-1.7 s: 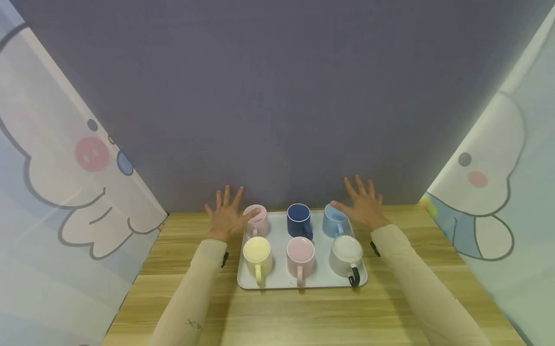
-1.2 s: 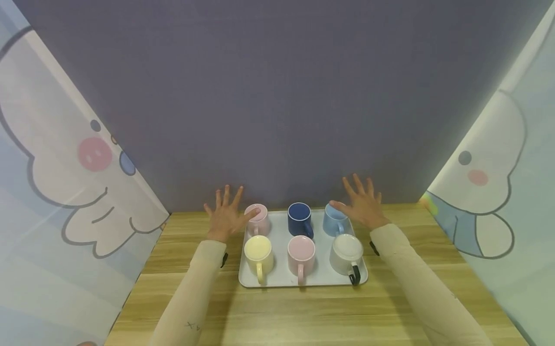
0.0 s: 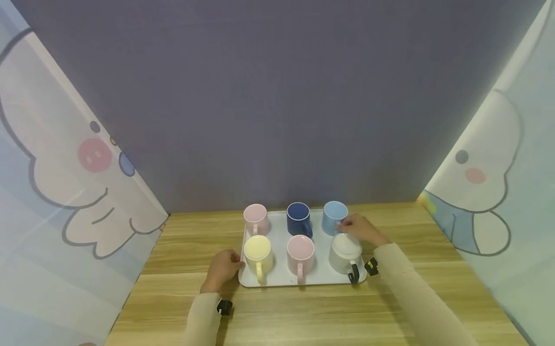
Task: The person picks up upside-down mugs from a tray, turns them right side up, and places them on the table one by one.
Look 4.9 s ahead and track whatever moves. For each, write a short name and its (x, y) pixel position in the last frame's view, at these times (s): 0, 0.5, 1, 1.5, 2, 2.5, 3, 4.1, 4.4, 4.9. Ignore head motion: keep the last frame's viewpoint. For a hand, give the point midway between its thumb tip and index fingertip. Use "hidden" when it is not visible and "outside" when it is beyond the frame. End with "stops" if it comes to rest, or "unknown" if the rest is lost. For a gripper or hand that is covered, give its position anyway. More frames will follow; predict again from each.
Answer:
light blue mug: (335, 218) (335, 217) (337, 217) (335, 217) (335, 212) (333, 208) (331, 207) (326, 204) stops
right hand: (341, 233) (343, 234) (344, 230) (347, 226) (349, 221) (348, 218) (348, 217) (346, 218) (345, 218) (341, 221)

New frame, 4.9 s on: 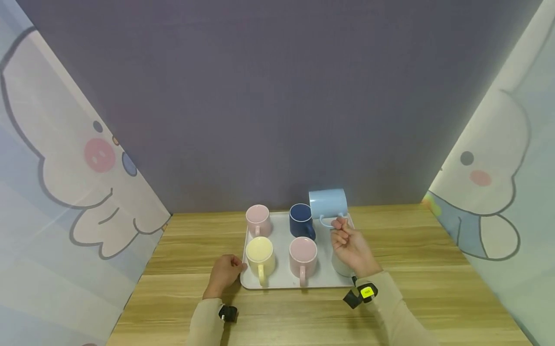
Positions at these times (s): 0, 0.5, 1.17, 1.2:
light blue mug: (328, 205) (326, 205) (317, 206) (316, 206)
left hand: (239, 272) (239, 269) (277, 235) (277, 235)
right hand: (345, 222) (343, 224) (335, 227) (335, 227)

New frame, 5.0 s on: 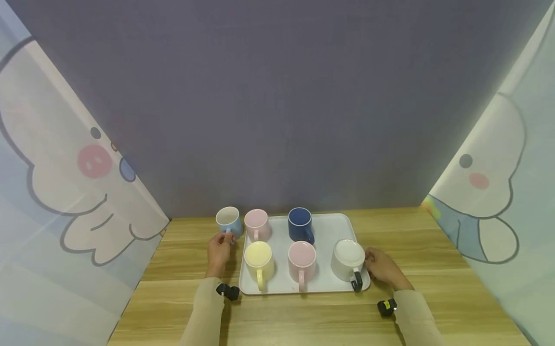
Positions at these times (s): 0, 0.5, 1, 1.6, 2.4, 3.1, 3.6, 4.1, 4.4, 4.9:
pink mug: (257, 225) (257, 225) (257, 225) (257, 224) (256, 221) (257, 209) (260, 208) (266, 208) stops
left hand: (227, 238) (230, 236) (254, 242) (256, 241) (249, 234) (247, 222) (249, 221) (252, 223) stops

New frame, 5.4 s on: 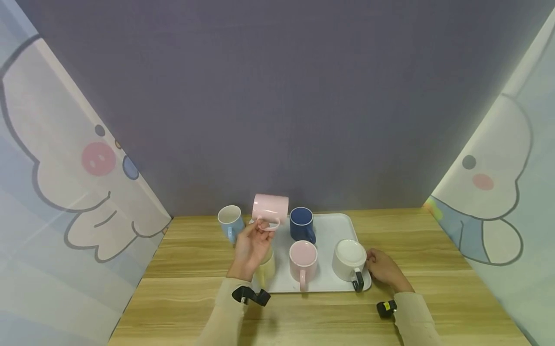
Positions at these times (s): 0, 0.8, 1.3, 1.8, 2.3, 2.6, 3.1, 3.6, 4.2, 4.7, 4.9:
pink mug: (271, 209) (277, 211) (291, 213) (297, 214) (302, 211) (315, 207) (344, 203) (363, 208) (370, 211) (371, 217) (370, 218)
left hand: (256, 225) (266, 229) (280, 232) (288, 237) (296, 239) (269, 233) (236, 249) (240, 263) stops
right hand: (370, 266) (349, 234) (307, 233) (311, 234) (317, 234) (326, 232) (353, 227) (370, 228) (377, 226) (378, 229) (377, 231)

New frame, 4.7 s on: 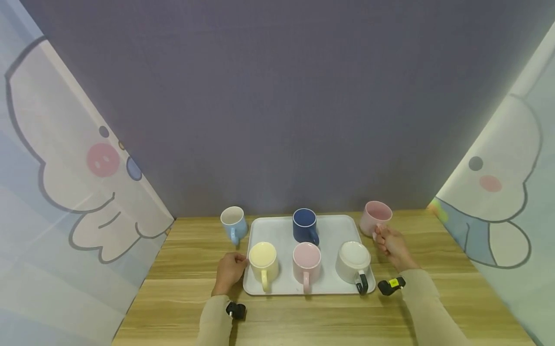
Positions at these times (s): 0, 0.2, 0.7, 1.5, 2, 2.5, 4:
white mug with black handle: (353, 262) (353, 262) (353, 262) (353, 262) (353, 262) (353, 262) (353, 250)
right hand: (383, 231) (381, 233) (380, 233) (383, 240) (374, 267) (363, 288) (362, 271)

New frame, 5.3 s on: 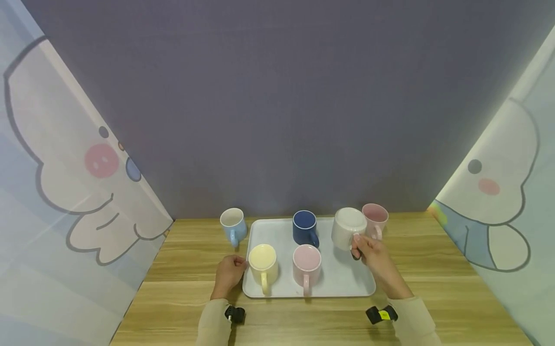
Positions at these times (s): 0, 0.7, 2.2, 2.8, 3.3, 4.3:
white mug with black handle: (349, 229) (344, 226) (340, 221) (327, 222) (316, 226) (290, 222)
right hand: (357, 246) (359, 244) (358, 244) (343, 246) (333, 252) (342, 248)

